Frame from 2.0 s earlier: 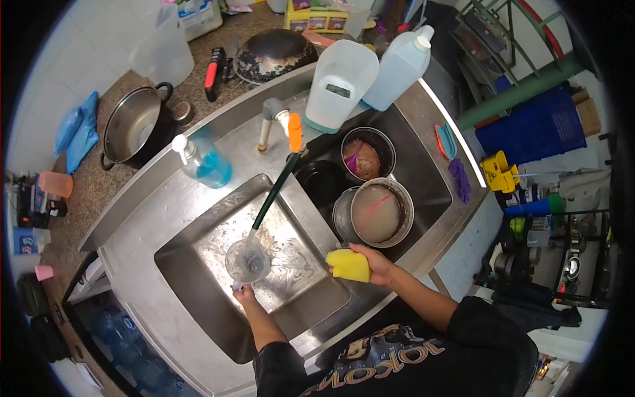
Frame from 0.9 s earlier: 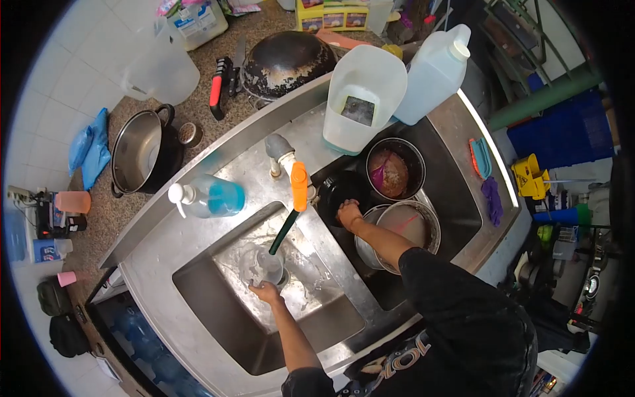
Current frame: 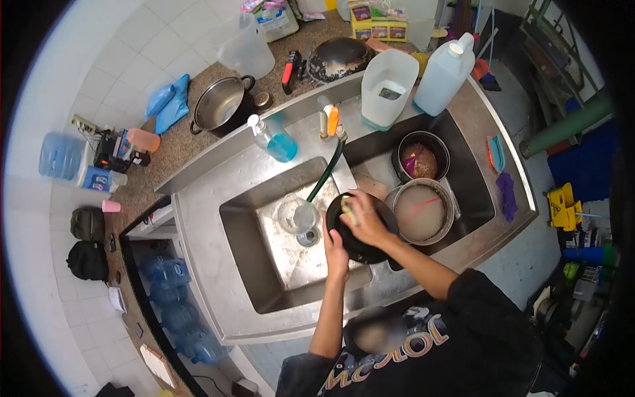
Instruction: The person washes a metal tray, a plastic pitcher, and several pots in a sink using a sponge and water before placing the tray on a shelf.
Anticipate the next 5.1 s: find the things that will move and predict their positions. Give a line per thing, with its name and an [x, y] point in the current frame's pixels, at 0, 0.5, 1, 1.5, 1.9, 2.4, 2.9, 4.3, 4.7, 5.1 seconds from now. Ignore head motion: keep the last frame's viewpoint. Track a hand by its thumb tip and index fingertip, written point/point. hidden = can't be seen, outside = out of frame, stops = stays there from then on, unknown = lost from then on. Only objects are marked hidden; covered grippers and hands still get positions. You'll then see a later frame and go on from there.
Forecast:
yellow sponge: [347, 207] [330, 233] [319, 241] [325, 266] [327, 260] [305, 233] [342, 260] [484, 199] [482, 199] [500, 208]
round black pan: [362, 227] [338, 235] [336, 235] [314, 237] [312, 239] [325, 242] [293, 223] stops
large aluminium pot: [423, 211] [423, 211] [423, 211] [423, 211] [423, 211] [423, 211] [423, 211] [422, 212] [431, 197] [449, 163]
dark scouring pad: hidden hidden hidden hidden hidden hidden hidden [470, 201] [473, 201] [490, 209]
left hand: [330, 228]/[323, 214] [309, 241]/[309, 230] [303, 253]/[305, 242] [284, 257]/[295, 259] [284, 254]/[295, 262] [289, 259]/[300, 268] [270, 240]/[274, 238] [400, 199]/[398, 192] [425, 204]/[429, 197] [437, 194]/[438, 194]
right hand: [346, 222]/[347, 205] [333, 232]/[332, 223] [322, 245]/[323, 226] [331, 258]/[313, 240] [334, 254]/[316, 239] [318, 240]/[306, 219] [343, 265]/[339, 258] [476, 195]/[470, 193] [477, 193]/[471, 191] [494, 201]/[489, 201]

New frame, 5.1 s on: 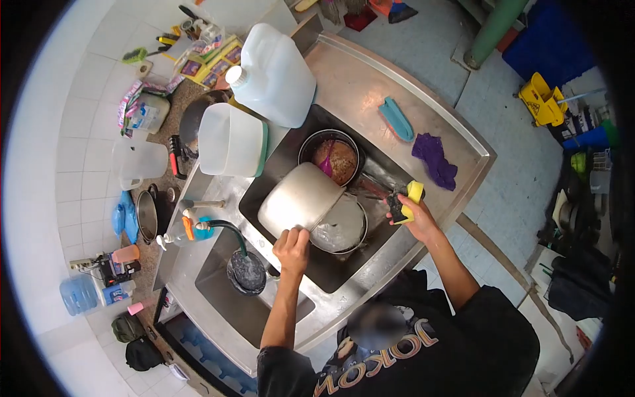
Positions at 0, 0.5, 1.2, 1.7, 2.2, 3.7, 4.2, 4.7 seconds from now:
yellow sponge: [413, 198] [413, 202] [325, 257] [312, 255] [296, 267] [301, 261] [284, 277] [289, 275]
large aluminium pot: [301, 201] [283, 210] [280, 282] [274, 290] [220, 291] [242, 277] [240, 276] [231, 283]
dark scouring pad: [397, 207] [396, 211] [314, 262] [303, 259] [290, 272] [294, 268] [276, 277] [279, 274]
left hand: [306, 236]/[304, 237] [284, 261]/[283, 272] [278, 312]/[270, 314] [275, 318]/[268, 321] [230, 305]/[228, 304] [227, 294]/[222, 289] [224, 292]/[221, 290] [227, 300]/[223, 302]
right hand: [399, 196]/[394, 195] [401, 198]/[392, 199] [315, 259]/[312, 247] [300, 256]/[301, 247] [287, 265]/[286, 263] [293, 258]/[291, 259] [276, 281]/[281, 273] [279, 280]/[286, 270]

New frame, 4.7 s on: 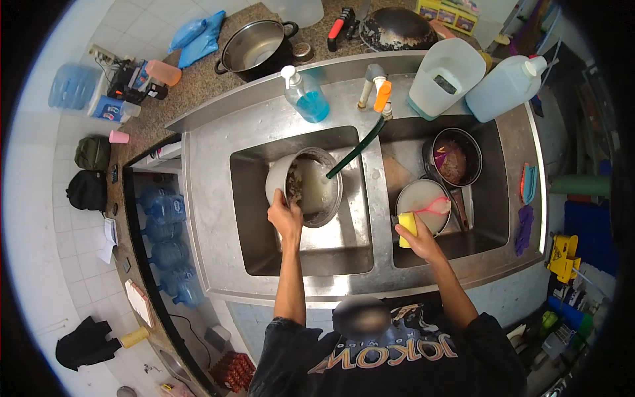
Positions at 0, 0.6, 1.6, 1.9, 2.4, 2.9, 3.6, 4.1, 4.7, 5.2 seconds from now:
yellow sponge: [407, 228] [413, 235] [439, 231] [432, 236] [445, 234] [440, 74] [453, 94] [457, 42] [364, 194] [393, 200]
large aluminium pot: [306, 187] [273, 231] [312, 240] [302, 238] [292, 242] [370, 233] [373, 235] [375, 223] [387, 218] [388, 217]
dark scouring pad: [395, 220] [401, 227] [423, 233] [416, 238] [433, 233] [443, 88] [443, 83] stops
left hand: [289, 202]/[284, 203] [250, 257]/[244, 260] [307, 245]/[301, 240] [293, 240]/[288, 232] [260, 257]/[260, 253] [337, 259]/[339, 254] [343, 259]/[342, 251] [360, 261]/[346, 245] [354, 239]/[337, 223] [349, 233]/[343, 214]
right hand: [397, 226]/[401, 220] [404, 233]/[407, 225] [439, 220]/[425, 219] [431, 226]/[419, 226] [443, 226]/[440, 217] [440, 86]/[443, 66] [441, 103]/[438, 95] [464, 61]/[459, 37] [375, 204]/[375, 188] [398, 210]/[400, 209]

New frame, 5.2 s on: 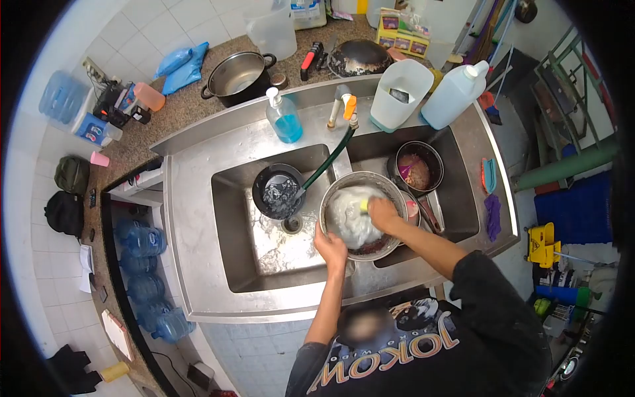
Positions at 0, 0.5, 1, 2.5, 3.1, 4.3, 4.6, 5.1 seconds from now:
yellow sponge: [365, 205] [348, 228] [336, 227] [335, 231] [344, 249] [353, 260] [352, 262] [350, 254]
large aluminium pot: [363, 215] [362, 218] [366, 219] [364, 219] [376, 232] [377, 232] [373, 231] [367, 226]
left hand: [329, 234]/[322, 217] [327, 234]/[321, 219] [331, 229]/[325, 218] [326, 218]/[327, 209] [340, 211]/[341, 205] [336, 225]/[336, 218] [332, 228]/[332, 221] [328, 233]/[326, 224]
right hand: [371, 214]/[372, 213] [354, 230]/[356, 228] [333, 231]/[330, 231] [328, 220]/[330, 219] [338, 222]/[334, 224] [343, 244]/[343, 246] [341, 241]/[341, 239] [342, 256]/[345, 248]

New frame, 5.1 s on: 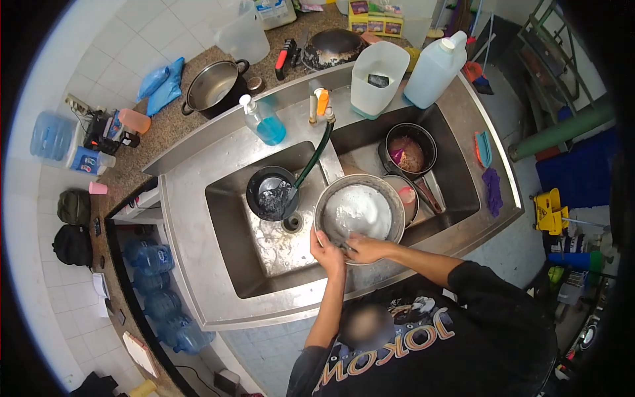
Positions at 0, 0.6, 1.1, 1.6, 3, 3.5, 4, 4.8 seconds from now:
yellow sponge: [347, 248] [330, 220] [318, 210] [324, 198] hidden [340, 259] [327, 250] [328, 241]
large aluminium pot: [359, 218] [352, 228] [363, 226] [363, 224] [359, 226] [357, 230] [357, 237] [351, 235]
left hand: [321, 230]/[319, 222] [307, 212]/[301, 201] [324, 235]/[323, 211] [325, 234]/[325, 213] [321, 228]/[318, 216] [314, 226]/[312, 216] [316, 244]/[313, 236] [310, 247]/[306, 239]
right hand: [339, 251]/[343, 242] [333, 226]/[339, 217] [330, 209]/[334, 204] [331, 207]/[333, 199] [328, 225]/[327, 228] [330, 247]/[331, 242] [322, 248]/[327, 243] [355, 263]/[358, 259]

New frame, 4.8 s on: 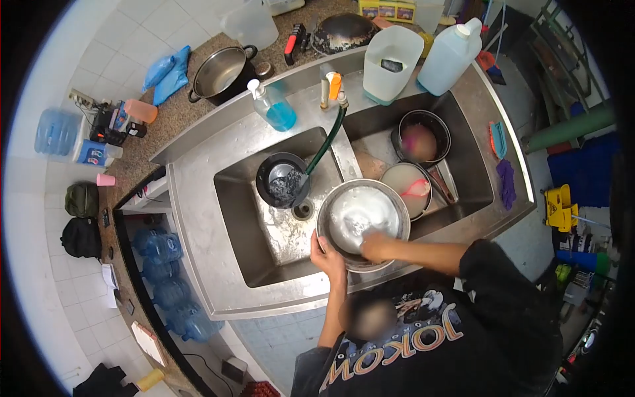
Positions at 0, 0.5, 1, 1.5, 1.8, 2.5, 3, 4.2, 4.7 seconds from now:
yellow sponge: [339, 230] [340, 224] [358, 256] [373, 255] [382, 254] [388, 220] hidden [353, 197] [348, 218]
large aluminium pot: [363, 224] [370, 222] [381, 232] [384, 228] [382, 229] [380, 225] [377, 220] [380, 215] [378, 215]
left hand: [321, 236]/[317, 227] [338, 246]/[333, 239] [339, 216]/[338, 201] [343, 230]/[341, 219] [340, 229]/[338, 219] [338, 229]/[337, 219] [334, 227]/[331, 218] stops
right hand: [367, 252]/[370, 249] [335, 212]/[331, 218] [344, 237]/[346, 239] [349, 228]/[351, 226] [382, 250]/[386, 247] [394, 224]/[394, 224] [351, 215]/[354, 213] [359, 198]/[358, 194] [344, 221]/[343, 215]

